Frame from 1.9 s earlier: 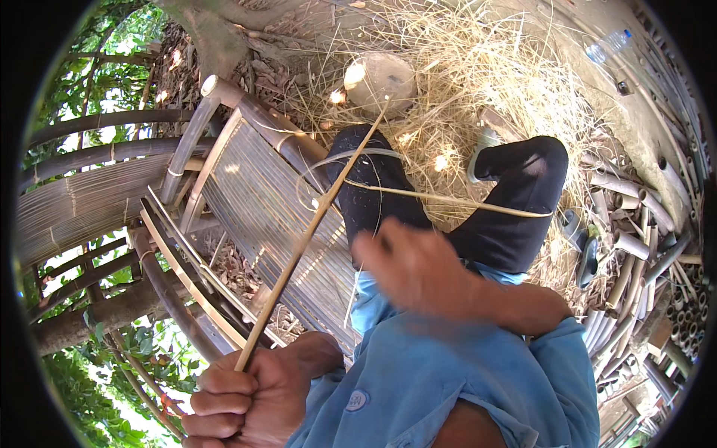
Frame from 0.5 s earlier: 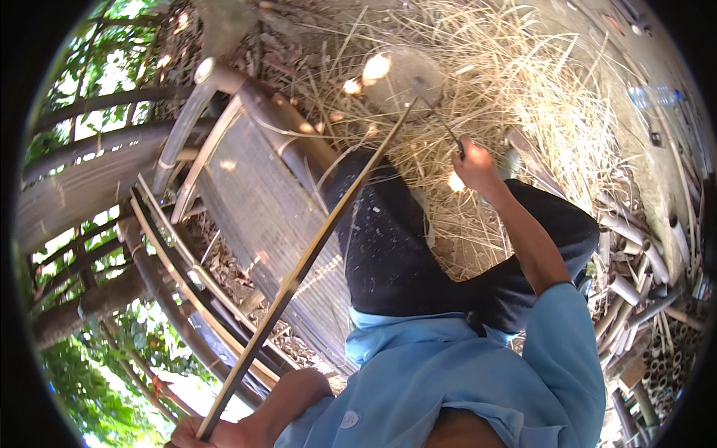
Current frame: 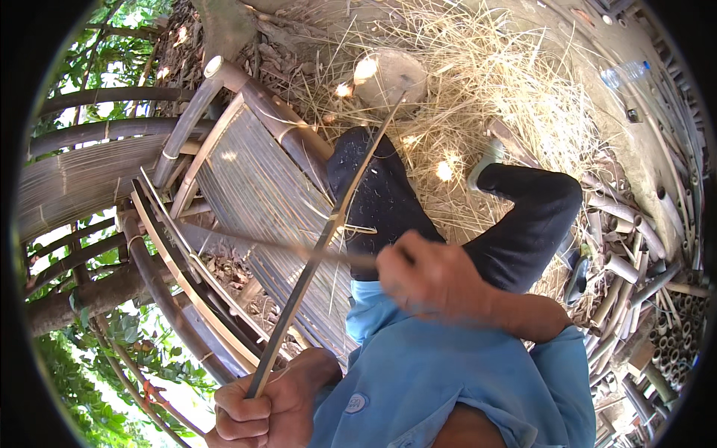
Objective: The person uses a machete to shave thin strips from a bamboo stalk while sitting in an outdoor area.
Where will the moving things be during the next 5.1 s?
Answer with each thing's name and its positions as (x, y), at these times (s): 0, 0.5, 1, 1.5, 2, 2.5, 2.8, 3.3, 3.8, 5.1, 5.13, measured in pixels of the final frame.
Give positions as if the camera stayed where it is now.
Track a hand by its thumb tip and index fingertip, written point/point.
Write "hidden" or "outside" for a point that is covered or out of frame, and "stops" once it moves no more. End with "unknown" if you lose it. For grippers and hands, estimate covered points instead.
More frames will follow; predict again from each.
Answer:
machete: (289, 249) (319, 225) (316, 219) (447, 115) (289, 270) (332, 195) (357, 175) (414, 113) (334, 201) (362, 161) (354, 188)
dark-skinned bamboo strip: (325, 237) (334, 230) (332, 222) (328, 213) (336, 235) (348, 234) (356, 224) (341, 215) (362, 230) (357, 229) (358, 225)
right hand: (389, 267)/(400, 265) (391, 273)/(399, 269) (401, 224)/(403, 221) (443, 137)/(444, 132) (398, 270)/(404, 257) (408, 269)/(410, 261) (418, 214)/(419, 204) (444, 147)/(448, 144) (419, 245)/(426, 235) (436, 208)/(437, 199) (428, 215)/(429, 204)

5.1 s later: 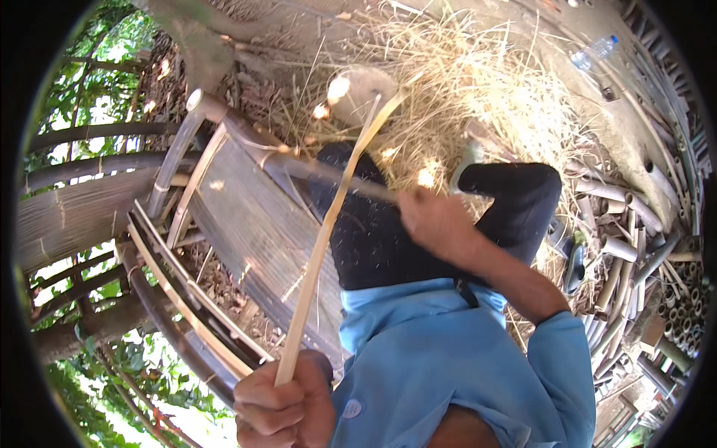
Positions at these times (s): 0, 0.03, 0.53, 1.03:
machete: (336, 177) (331, 203) (351, 150) (349, 128)
dark-skinned bamboo strip: (324, 237) (324, 234) (281, 192) (305, 164)
left hand: outside outside (191, 424)/(202, 359) (175, 406)/(190, 321)
right hand: (412, 214)/(413, 205) (405, 221)/(405, 211) (394, 188)/(398, 179) (388, 164)/(386, 153)

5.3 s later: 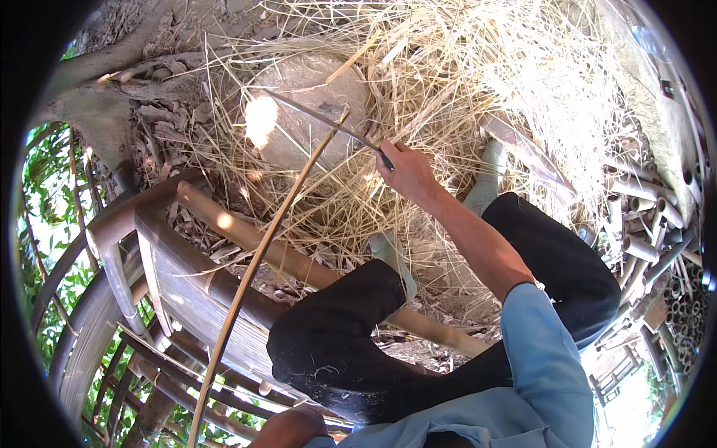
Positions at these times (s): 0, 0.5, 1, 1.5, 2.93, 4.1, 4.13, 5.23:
machete: (333, 124) (357, 125) (321, 155) (287, 186) (352, 124) (530, 104) (525, 97) (372, 71)
dark-skinned bamboo strip: hidden hidden hidden (244, 287) (251, 281) (230, 352) (236, 347) (250, 226)
right hand: (377, 157)/(381, 154) (386, 162)/(394, 157) (369, 196)/(373, 188) (348, 213)/(351, 205) (375, 174)/(380, 168) (458, 129)/(465, 120) (454, 129)/(460, 122) (393, 119)/(402, 102)

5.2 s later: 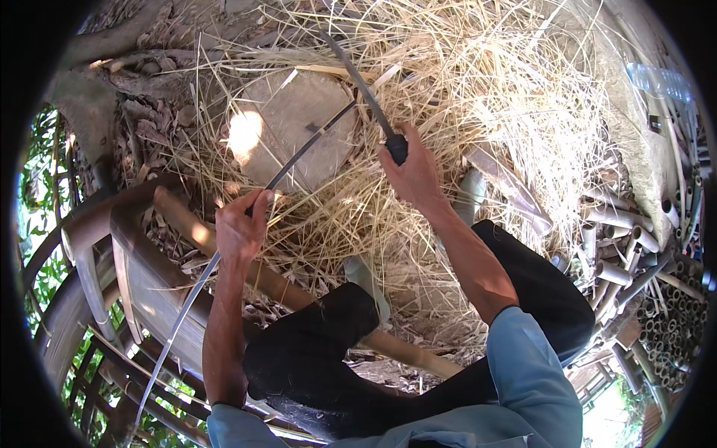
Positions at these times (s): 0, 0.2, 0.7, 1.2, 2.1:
machete: (367, 95) (352, 92) (342, 106) (351, 104) (343, 90)
right hand: (383, 147)/(394, 130) (371, 144)/(386, 134) (361, 150)/(377, 136) (362, 142)/(379, 127) (366, 151)/(382, 141)

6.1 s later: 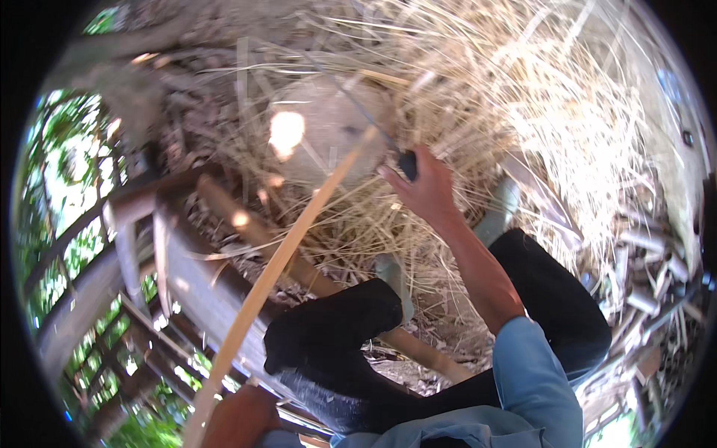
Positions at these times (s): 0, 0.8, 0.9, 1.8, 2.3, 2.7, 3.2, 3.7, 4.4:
machete: (367, 114) outside outside (199, 324) (353, 190) (529, 156) (503, 157) (477, 158) (445, 158)
dark-skinned bamboo strip: (274, 269) (194, 429) (200, 415) (260, 441) (274, 406) (265, 393) (264, 389) (266, 386) (270, 373)
right hand: (384, 171)/(410, 157) (316, 400)/(339, 410) (317, 404)/(337, 417) (303, 364)/(284, 360) (419, 293)/(455, 268) (480, 240)/(498, 212) (470, 238)/(485, 213) (455, 236)/(466, 220) (435, 229)/(457, 214)

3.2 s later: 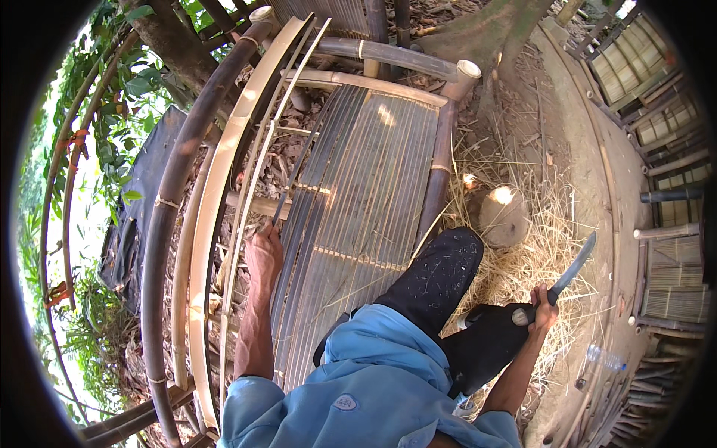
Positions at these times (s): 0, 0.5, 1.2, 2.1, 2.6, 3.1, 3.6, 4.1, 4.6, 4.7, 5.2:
machete: (570, 272) (568, 268) (563, 262) (560, 260) (562, 265) (558, 254) (343, 224) (397, 202) (392, 193) (409, 184) (560, 136)
thin pale bamboo strip: (240, 204) (240, 204) (240, 204) (250, 175) (248, 196) (230, 193) (259, 216) (402, 246) (401, 233) (416, 229) (492, 241)
thin pale bamboo strip: (248, 205) (248, 205) (248, 205) (248, 205) (258, 202) (261, 211) (261, 211) (261, 211) (276, 214) (255, 209) (262, 217)
left hand: (274, 229)/(272, 224) (280, 227)/(278, 226) (276, 212)/(274, 217) (242, 220)/(236, 209) (247, 219)/(242, 211) (227, 192)/(226, 193) (261, 217)/(251, 203) (298, 262)/(280, 241) (260, 264)/(260, 269) (243, 266)/(245, 272) (230, 269)/(229, 269)
right hand: (544, 285)/(542, 287) (541, 281)/(539, 283) (538, 275)/(537, 280) (535, 276)/(533, 280) (537, 279)/(534, 283) (531, 274)/(533, 277) (362, 263)/(373, 242) (374, 240)/(380, 242) (372, 229)/(374, 233) (394, 212)/(394, 221) (554, 151)/(549, 156)

